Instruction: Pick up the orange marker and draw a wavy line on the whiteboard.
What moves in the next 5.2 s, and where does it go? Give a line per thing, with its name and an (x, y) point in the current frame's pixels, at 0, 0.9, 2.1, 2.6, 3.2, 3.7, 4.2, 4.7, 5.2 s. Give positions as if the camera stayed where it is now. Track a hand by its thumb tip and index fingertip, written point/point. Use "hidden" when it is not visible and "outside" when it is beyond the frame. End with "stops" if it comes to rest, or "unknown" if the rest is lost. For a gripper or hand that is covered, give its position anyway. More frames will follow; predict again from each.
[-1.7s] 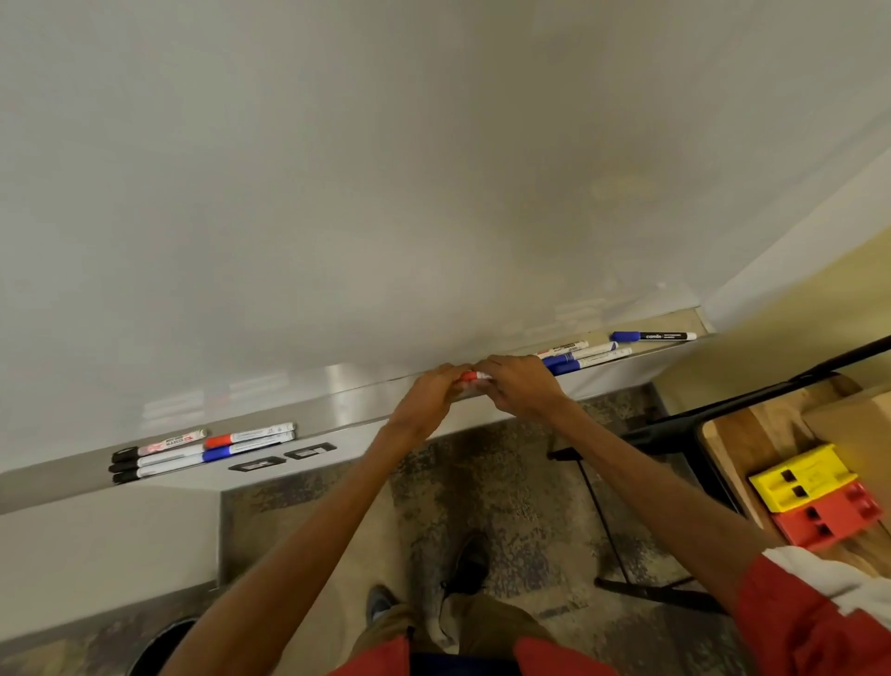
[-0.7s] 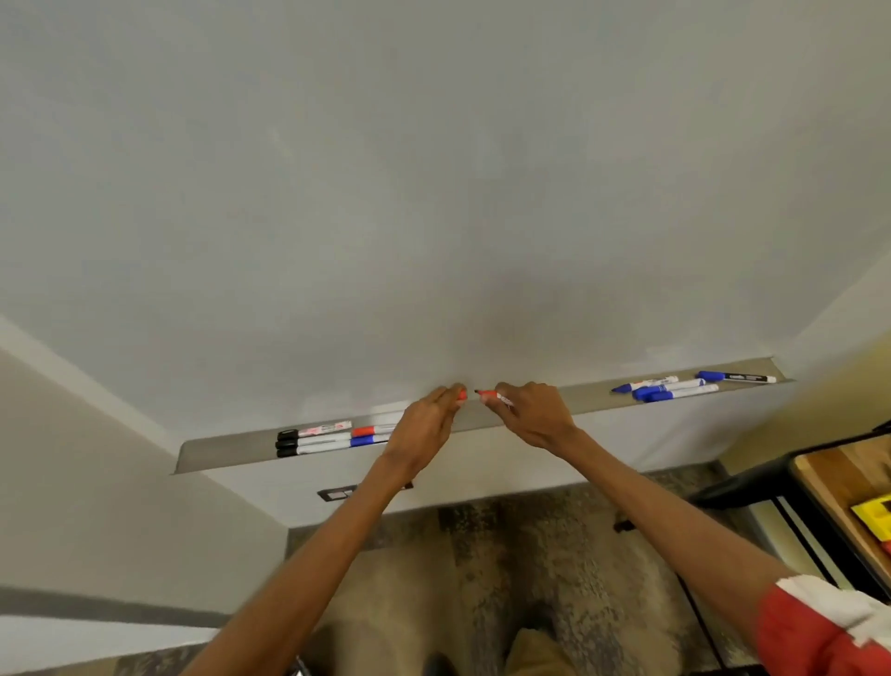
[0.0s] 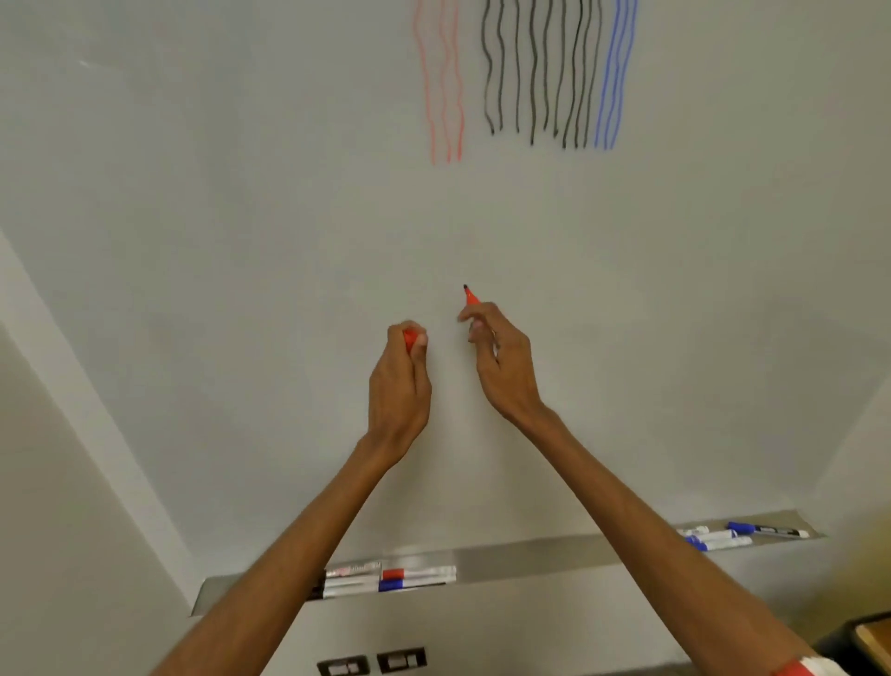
orange whiteboard marker: (480, 312) (459, 32) (443, 57) (444, 121) (452, 177) (459, 208) (441, 36) (423, 10) (433, 87)
orange marker cap: (409, 337) (346, 7) (350, 29) (357, 104) (357, 110) stops
left hand: (418, 337)/(423, 337) (338, 9)/outside (344, 29)/outside (354, 103)/(316, 44) (353, 109)/(316, 51) stops
right hand: (482, 322)/(464, 318) outside (409, 17)/(428, 41) (410, 85)/(430, 107) (416, 146)/(437, 161) (422, 179)/(442, 194) (413, 10)/(421, 7) outside (408, 63)/(411, 67)

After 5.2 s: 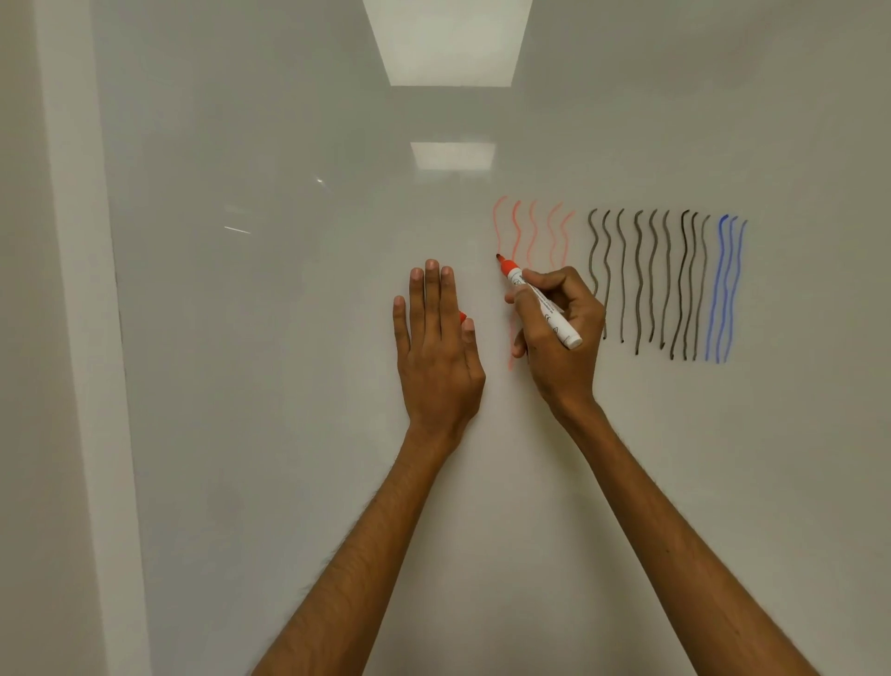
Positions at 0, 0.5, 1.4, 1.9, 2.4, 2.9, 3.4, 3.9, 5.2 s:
orange whiteboard marker: (543, 304) (546, 356) (548, 357) (531, 234) (521, 288) (524, 347) (521, 390) (529, 400) outside
orange marker cap: (462, 316) (462, 317) (456, 321) (442, 322) (443, 322) (441, 322) (439, 320) (428, 337) outside
left hand: (458, 317)/(435, 271) (459, 317)/(435, 272) (448, 322)/(430, 274) (435, 322)/(411, 277) (437, 322)/(411, 278) (435, 321)/(412, 277) (434, 320)/(412, 281) (423, 343)/(409, 306) outside/(480, 657)
right hand: (521, 284)/(523, 287) (521, 337)/(526, 338) (521, 340)/(530, 334) (510, 221)/(521, 222) (497, 278)/(508, 274) (500, 339)/(511, 337) (499, 381)/(512, 387) (503, 394)/(514, 400) (530, 672)/(518, 669)

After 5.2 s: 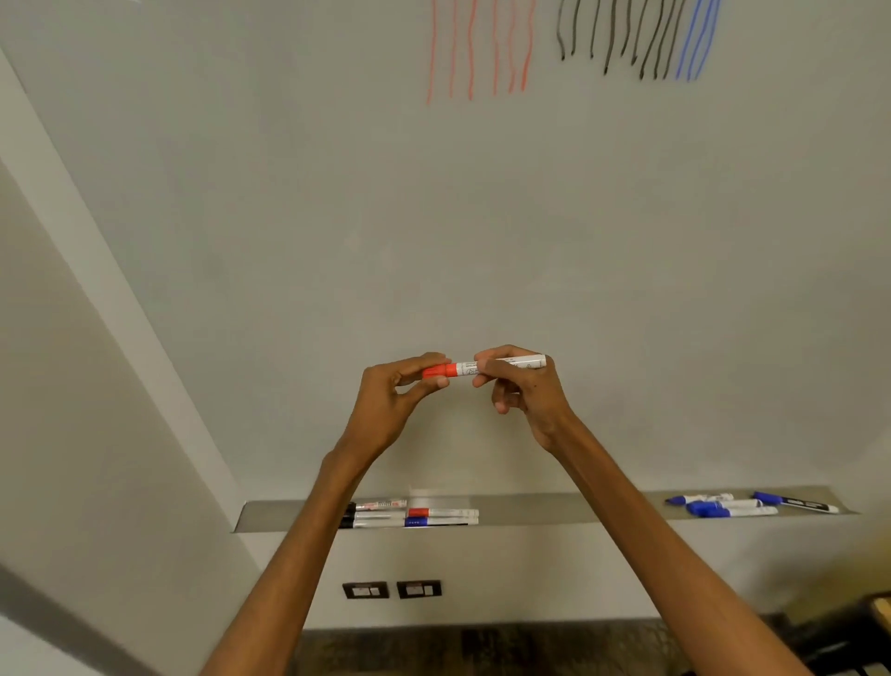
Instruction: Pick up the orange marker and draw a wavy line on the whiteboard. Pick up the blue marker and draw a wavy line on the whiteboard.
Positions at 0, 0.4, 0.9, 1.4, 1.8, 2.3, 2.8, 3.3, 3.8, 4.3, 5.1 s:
orange whiteboard marker: (490, 365) (487, 396) (469, 438) (462, 479) (453, 492) (448, 502) stops
orange marker cap: (439, 371) (441, 400) (433, 445) (431, 482) (429, 494) (424, 504) (417, 505) stops
uncapped blue marker with white barrel: (700, 498) (700, 498) (700, 498) (700, 498) (700, 498) (700, 498) (700, 498) (700, 498) (700, 498) (705, 497) (691, 476)
left hand: (443, 379)/(446, 356) (446, 403)/(451, 393) (440, 448)/(442, 442) (423, 485)/(430, 473) (427, 500)/(426, 493) (424, 509)/(420, 510) (455, 499)/(457, 493) (583, 496)/(581, 504) (683, 495)/(681, 490) (691, 504)/(688, 497) (658, 486)/(666, 474)
right hand: (484, 361)/(475, 360) (480, 394)/(472, 394) (465, 431)/(458, 432) (476, 483)/(474, 477) (472, 496)/(468, 490) (465, 503)/(463, 498) (511, 501)/(503, 491) (641, 500)/(636, 494) (724, 505)/(722, 498) (720, 507)/(711, 503) (671, 459)/(667, 478)

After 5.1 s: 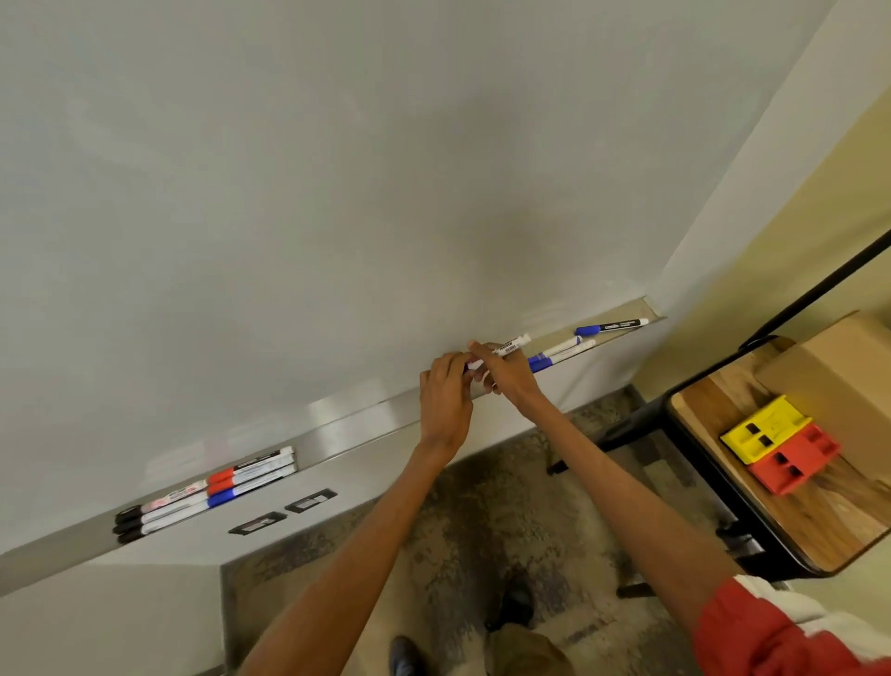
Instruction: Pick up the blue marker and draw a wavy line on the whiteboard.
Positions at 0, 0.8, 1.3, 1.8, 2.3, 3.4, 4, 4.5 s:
uncapped blue marker with white barrel: (496, 354) (255, 323) outside hidden hidden hidden hidden hidden
left hand: (464, 375)/(471, 358) (115, 368)/(115, 329) outside unknown
right hand: (473, 342)/(471, 365) (234, 313)/(201, 335) outside unknown

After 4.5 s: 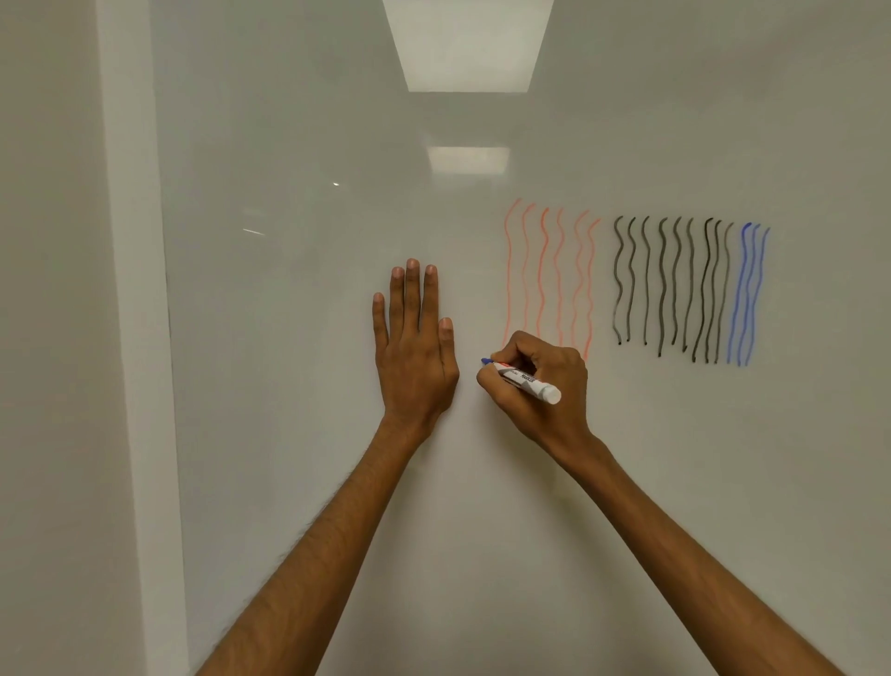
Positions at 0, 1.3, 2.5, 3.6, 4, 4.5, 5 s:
uncapped blue marker with white barrel: (523, 381) (513, 317) (516, 334) (494, 319) (500, 357) (511, 387) (556, 426)
left hand: (437, 317)/(419, 269) (440, 317)/(420, 270) (438, 320)/(420, 273) (438, 319)/(421, 274) (439, 321)/(421, 274) (433, 358)/(417, 309) (450, 413)/(428, 350)
right hand: (485, 363)/(498, 369) (480, 293)/(496, 300) (481, 314)/(499, 320) (475, 313)/(480, 301) (480, 343)/(486, 338) (492, 367)/(488, 369) (530, 414)/(546, 418)

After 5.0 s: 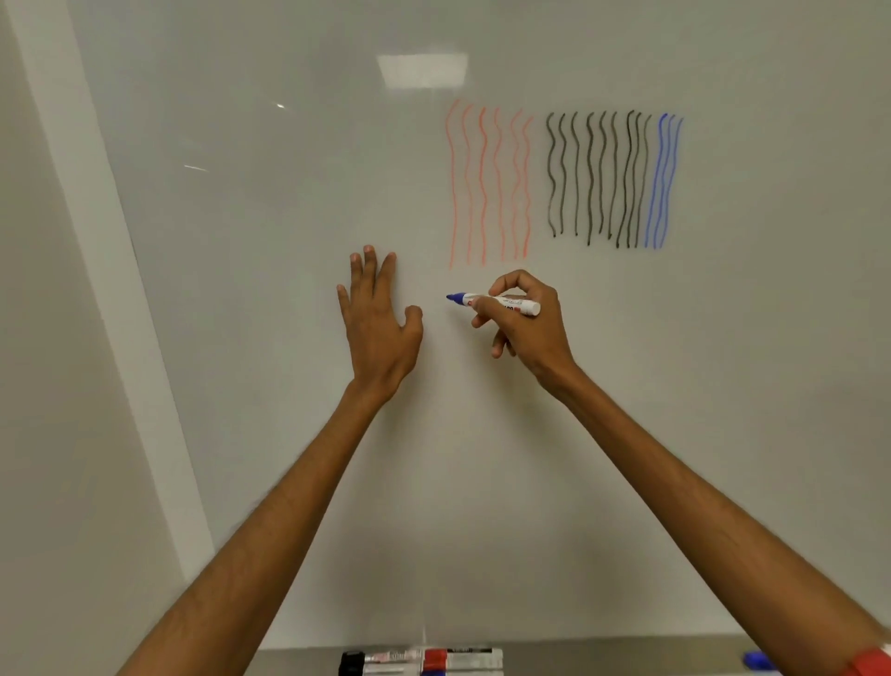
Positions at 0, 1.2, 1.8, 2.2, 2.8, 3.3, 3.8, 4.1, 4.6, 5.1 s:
uncapped blue marker with white barrel: (494, 302) (357, 652) outside outside outside hidden hidden hidden hidden hidden
left hand: (409, 308)/(385, 254) (345, 671)/(348, 663) outside outside outside outside/(409, 671) (612, 654)/(602, 630) (710, 651)/(696, 632) (749, 662)/(752, 645) (745, 666)/(748, 652)
right hand: (475, 298)/(490, 302) (352, 659)/(353, 652) outside outside outside outside/(430, 671) (648, 636)/(640, 631) (746, 637)/(731, 631) (791, 653)/(778, 646) (790, 662)/(776, 647)

